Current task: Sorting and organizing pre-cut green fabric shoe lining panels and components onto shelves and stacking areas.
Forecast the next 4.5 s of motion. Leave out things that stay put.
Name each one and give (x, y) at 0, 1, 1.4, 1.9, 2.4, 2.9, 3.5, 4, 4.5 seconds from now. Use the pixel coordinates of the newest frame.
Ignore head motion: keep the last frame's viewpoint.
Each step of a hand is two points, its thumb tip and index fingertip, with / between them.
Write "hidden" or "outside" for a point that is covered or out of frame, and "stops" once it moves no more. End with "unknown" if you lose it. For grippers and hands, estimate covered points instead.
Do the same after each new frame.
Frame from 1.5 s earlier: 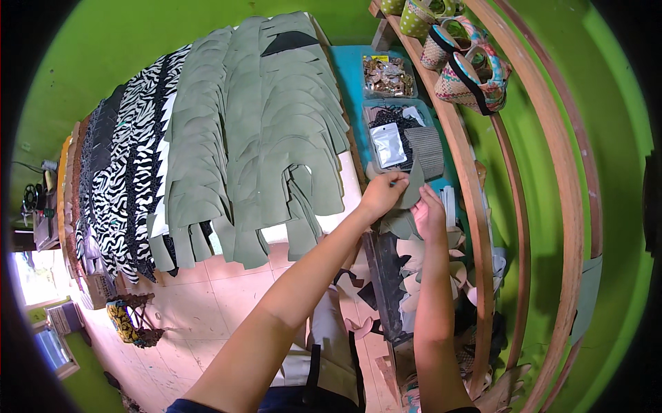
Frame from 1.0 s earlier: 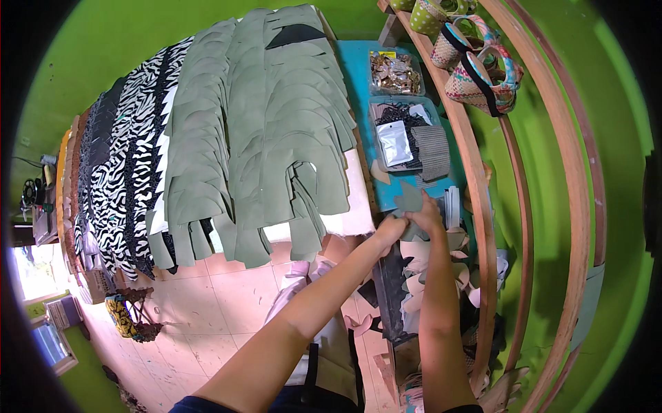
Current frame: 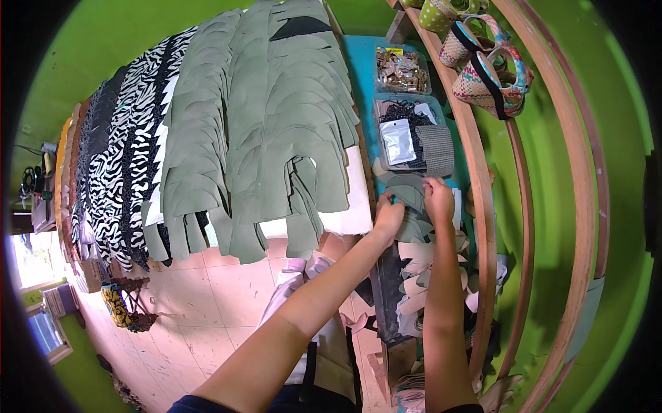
green half-moon fabric piece with beige backing: (405, 195) (413, 178) (426, 195) (429, 191) (434, 188) (422, 185) (424, 184) (429, 187) (345, 156)
left hand: (400, 201)/(389, 193) (415, 183)/(414, 178) (426, 195)/(427, 190) (428, 196)/(423, 184) (433, 187)/(427, 184) (427, 180)/(426, 182) (420, 191)/(423, 180) (437, 191)/(435, 199) (313, 151)/(320, 151)
right hand: (426, 185)/(425, 181) (419, 179)/(413, 173) (434, 192)/(419, 186) (438, 192)/(417, 182) (433, 192)/(418, 181) (423, 193)/(424, 184) (440, 195)/(433, 187) (425, 209)/(427, 199) (357, 170)/(362, 154)

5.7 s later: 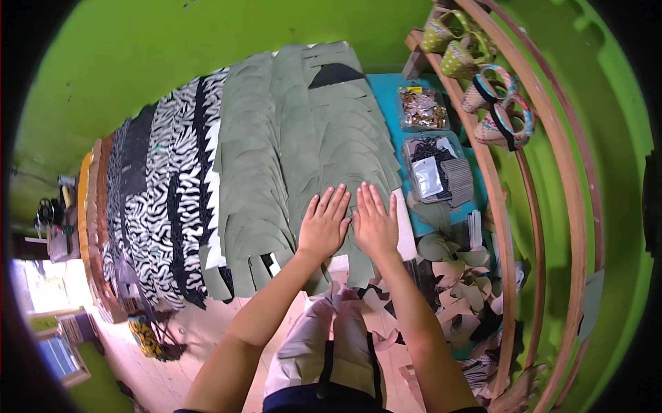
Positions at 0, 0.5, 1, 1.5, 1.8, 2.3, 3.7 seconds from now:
curved green fabric strip: hidden hidden (472, 295) (480, 298) (485, 309) (479, 331) (405, 289)
left hand: (348, 219)/(348, 192) (392, 284)/(403, 263) (440, 312)/(448, 298) (455, 293)/(467, 279) (460, 301)/(472, 285) (455, 317)/(465, 304) (376, 273)/(378, 283)
right hand: (357, 210)/(362, 187) (423, 270)/(425, 260) (458, 324)/(463, 318) (478, 299)/(482, 298) (495, 314)/(501, 310) (480, 342)/(486, 338) (414, 297)/(409, 290)

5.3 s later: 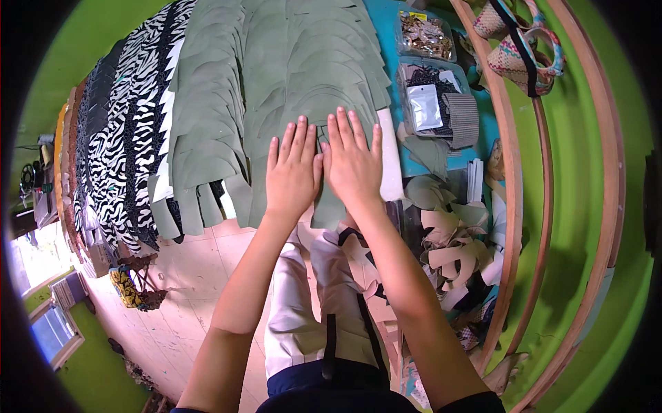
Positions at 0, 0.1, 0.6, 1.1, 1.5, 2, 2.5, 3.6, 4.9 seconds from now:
bunch of green half-moon fabric pieces: (424, 191) (424, 191) (426, 190) (429, 190) (442, 156) (432, 141) (448, 142) (441, 147) (429, 154)
left hand: (319, 156)/(312, 127) (324, 163)/(321, 132) (433, 203)/(441, 176) (412, 198)/(413, 186) (437, 170)/(433, 161) (423, 132)/(419, 127) (443, 139)/(436, 123) (445, 149)/(447, 123) (317, 146)/(315, 114)
right hand: (329, 145)/(337, 119) (340, 151)/(345, 130) (441, 173)/(442, 166) (428, 197)/(435, 187) (444, 168)/(450, 165) (444, 141)/(447, 137) (465, 135)/(455, 129) (463, 150)/(463, 143) (328, 140)/(332, 114)

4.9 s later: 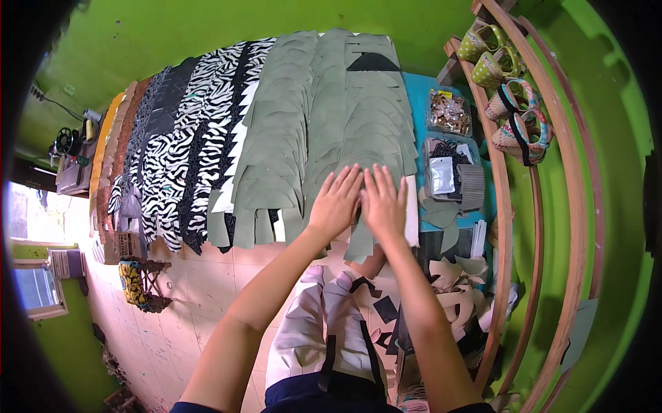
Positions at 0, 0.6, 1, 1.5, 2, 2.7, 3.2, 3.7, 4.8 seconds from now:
left hand: (356, 196)/(359, 172) (353, 208)/(354, 183) (379, 236)/(392, 213) (393, 313)/(406, 303) (360, 294)/(361, 286) (426, 293)/(436, 288) (436, 291)/(442, 284) (451, 287)/(450, 289) (432, 264)/(431, 261)
right hand: (366, 193)/(371, 173) (359, 203)/(370, 179) (387, 237)/(402, 218) (397, 326)/(413, 324) (366, 309)/(371, 307) (440, 317)/(443, 325) (460, 326)/(458, 326) (431, 299)/(440, 298) (449, 276)/(455, 275)

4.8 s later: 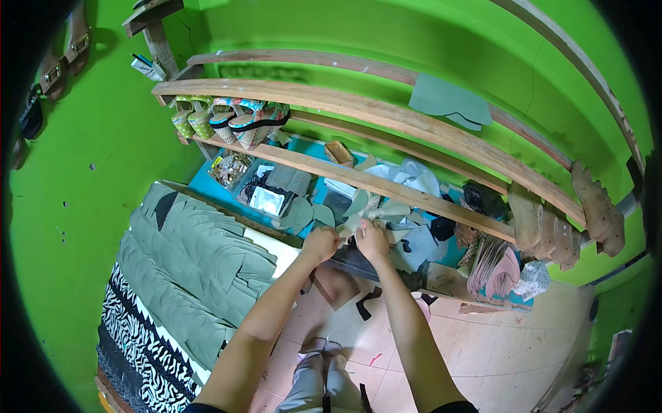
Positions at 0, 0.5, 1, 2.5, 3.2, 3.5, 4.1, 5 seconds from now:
curved green fabric panel: hidden (359, 205) (359, 209) (242, 267) (240, 275) (239, 272) (237, 278) (237, 278)
left hand: (337, 242)/(336, 241) (340, 207)/(339, 206) (342, 220)/(341, 218) (232, 282)/(228, 280) (241, 281)/(234, 281) (235, 284)/(237, 290) (246, 287)/(225, 279) (254, 289)/(235, 280)
right hand: (358, 229)/(362, 223) (360, 207)/(373, 205) (365, 210)/(368, 203) (250, 255)/(250, 249) (248, 268)/(243, 266) (244, 267)/(240, 261) (249, 278)/(232, 267) (254, 281)/(236, 272)

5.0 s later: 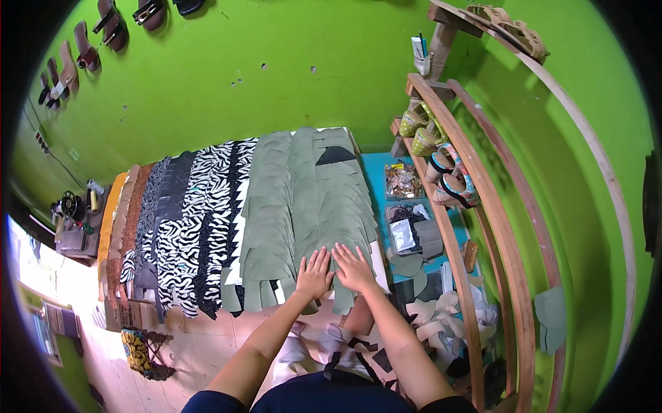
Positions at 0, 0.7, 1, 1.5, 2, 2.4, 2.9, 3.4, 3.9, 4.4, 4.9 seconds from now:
beige-backed curved fabric piece: hidden hidden (435, 325) (435, 325) (435, 327) (457, 352) (443, 353) hidden hidden hidden hidden
left hand: (333, 272)/(328, 253) (346, 300)/(360, 288) (361, 328)/(371, 323) (401, 331)/(411, 327) (420, 319)/(436, 317) (422, 316)/(438, 309) (429, 334)/(442, 333) (448, 331)/(447, 328) (450, 319)/(449, 316) (449, 306)/(449, 303) (434, 305)/(433, 303)
right hand: (339, 268)/(335, 250) (385, 329)/(391, 321) (376, 355)/(377, 353) (414, 339)/(418, 335) (430, 324)/(435, 325) (462, 356)/(464, 352) (445, 352)/(447, 347) (448, 355)/(454, 355) (448, 349)/(453, 348) (445, 344)/(456, 344) (416, 335)/(416, 342)

